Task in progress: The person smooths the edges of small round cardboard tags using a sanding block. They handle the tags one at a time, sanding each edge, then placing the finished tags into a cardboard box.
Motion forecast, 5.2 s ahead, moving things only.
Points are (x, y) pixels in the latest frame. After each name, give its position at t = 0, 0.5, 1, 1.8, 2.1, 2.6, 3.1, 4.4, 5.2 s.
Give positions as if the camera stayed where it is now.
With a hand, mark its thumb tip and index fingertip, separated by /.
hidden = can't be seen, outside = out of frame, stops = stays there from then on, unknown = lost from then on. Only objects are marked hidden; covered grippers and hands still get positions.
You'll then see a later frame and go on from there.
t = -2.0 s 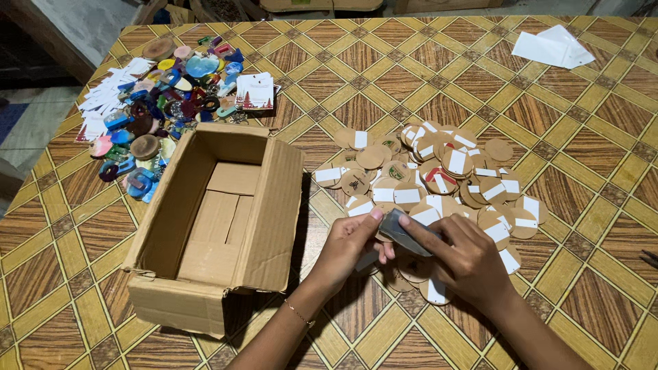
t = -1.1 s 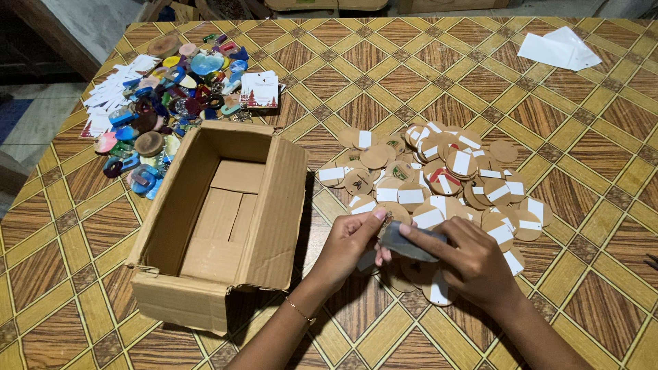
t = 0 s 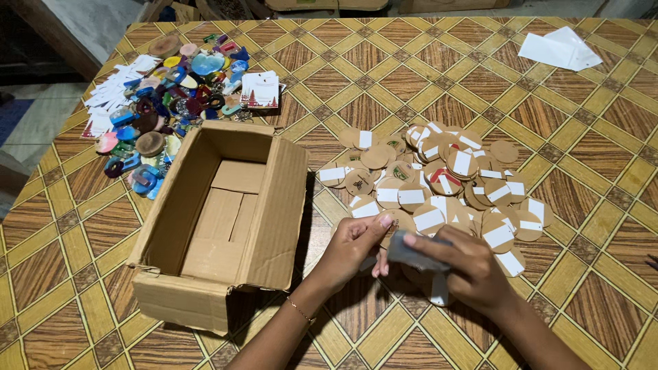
dark gray sanding block: (417, 252) (422, 254) (428, 249) (457, 211) (449, 200) (449, 201) (429, 221) (456, 204) (456, 205)
round cardboard tag with dark print: (396, 227) (398, 232) (401, 241) (407, 245) (391, 237) (393, 229) (403, 231) (269, 176) (256, 173)
left hand: (391, 220)/(390, 251) (394, 226)/(391, 251) (399, 232)/(406, 256) (402, 235)/(417, 255) (412, 246)/(414, 217) (404, 238)/(407, 215) (405, 236)/(413, 239) (260, 176)/(273, 164) (241, 171)/(242, 163)
right hand: (423, 265)/(412, 237) (435, 260)/(413, 239) (440, 261)/(418, 238) (453, 225)/(438, 202) (459, 211)/(459, 259) (456, 213)/(455, 252) (442, 232)/(450, 269) (466, 212)/(466, 253) (467, 213)/(467, 252)

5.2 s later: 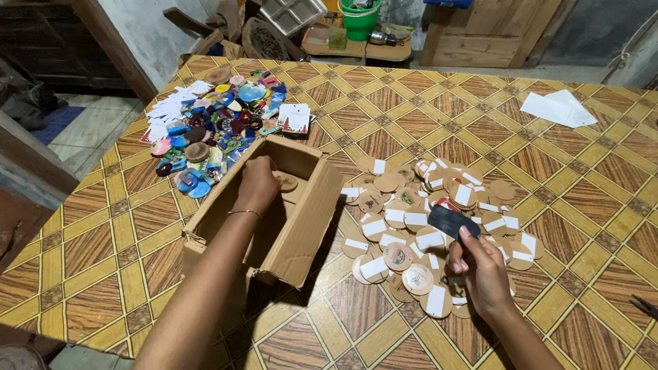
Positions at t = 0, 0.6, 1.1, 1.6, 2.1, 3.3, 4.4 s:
dark gray sanding block: (453, 223) (470, 216) (471, 216) (441, 226) (446, 235) (431, 253) (440, 260)
round cardboard tag with green print: (398, 256) (398, 256) (397, 255) (396, 255) (403, 244) (403, 256) (402, 252)
left hand: (272, 180)/(274, 173) (319, 224)/(292, 228) (402, 274)/(413, 243) (402, 266)/(396, 241) (404, 250)/(407, 234) (411, 252)/(409, 256) (410, 253)/(412, 249)
right hand: (462, 231)/(460, 264) (483, 227)/(466, 252) (480, 231)/(465, 232) (445, 241)/(452, 216) (443, 242)/(452, 226) (440, 254)/(415, 251) (429, 259)/(447, 261)

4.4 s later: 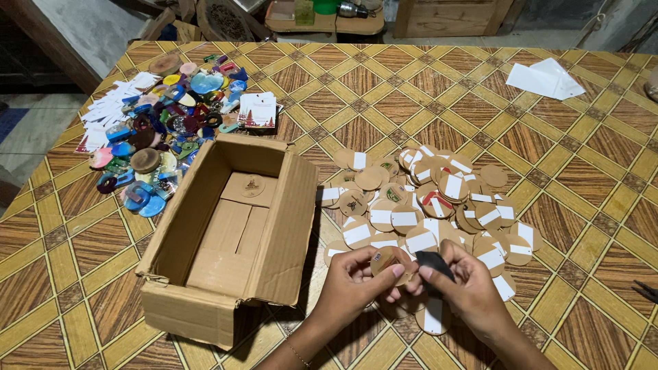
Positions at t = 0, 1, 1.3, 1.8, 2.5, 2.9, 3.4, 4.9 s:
dark gray sanding block: (435, 270) (406, 283) (406, 286) (409, 281) (403, 295) (413, 279) (402, 294) (414, 284)
round cardboard tag with green print: (392, 265) (380, 259) (378, 259) (380, 262) (381, 262) (380, 262) (381, 263) (384, 270)
left hand: (400, 269)/(403, 262) (387, 258)/(396, 269) (387, 258)/(380, 283) (389, 261)/(394, 276) (390, 263)/(387, 282) (389, 262)/(385, 282) (391, 264)/(382, 287) (395, 272)/(401, 280)
right hand: (422, 271)/(443, 270) (420, 289)/(399, 274) (417, 295)/(397, 277) (416, 291)/(406, 270) (410, 306)/(396, 288) (417, 287)/(408, 268) (412, 302)/(396, 287) (429, 279)/(410, 275)

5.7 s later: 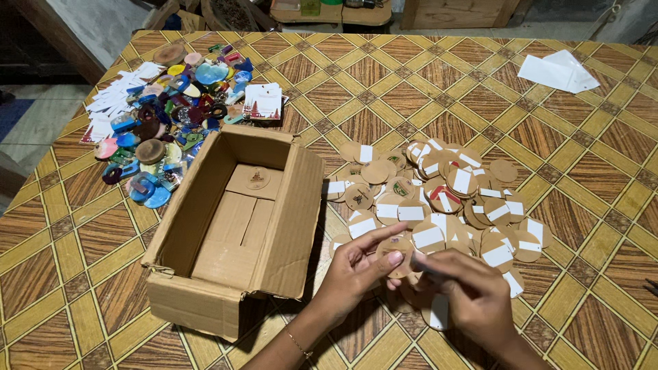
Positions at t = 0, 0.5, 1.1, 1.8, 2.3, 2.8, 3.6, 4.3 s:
dark gray sanding block: (430, 267) (422, 282) (424, 282) (422, 306) (442, 291) (442, 278) (442, 287) (412, 298)
round cardboard tag with green print: (396, 255) (395, 254) (396, 257) (410, 272) (411, 280) (406, 281) (405, 277) (397, 266)
left hand: (400, 257)/(407, 225) (398, 256)/(406, 253) (400, 259)/(408, 256) (410, 274)/(426, 259) (411, 280)/(434, 261) (408, 281)/(423, 266) (401, 265)/(405, 278) (395, 250)/(396, 260)
right hand: (434, 274)/(418, 257) (421, 297)/(416, 268) (431, 294)/(418, 269) (420, 315)/(411, 289) (436, 306)/(434, 273) (443, 287)/(439, 262) (447, 298)/(438, 276) (412, 306)/(404, 283)

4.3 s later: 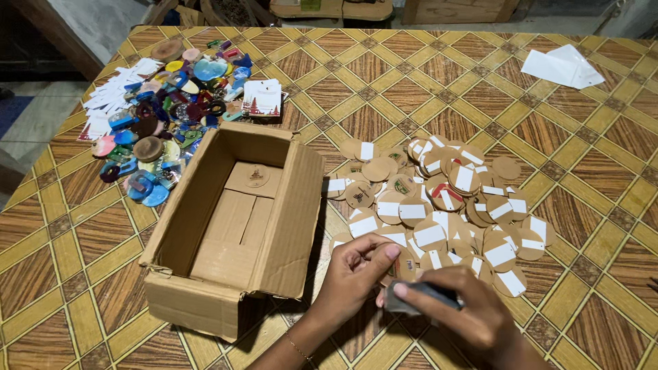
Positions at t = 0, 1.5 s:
left hand: (396, 250)/(397, 260) (390, 250)/(411, 272)
right hand: (413, 306)/(405, 283) (410, 321)/(398, 292)

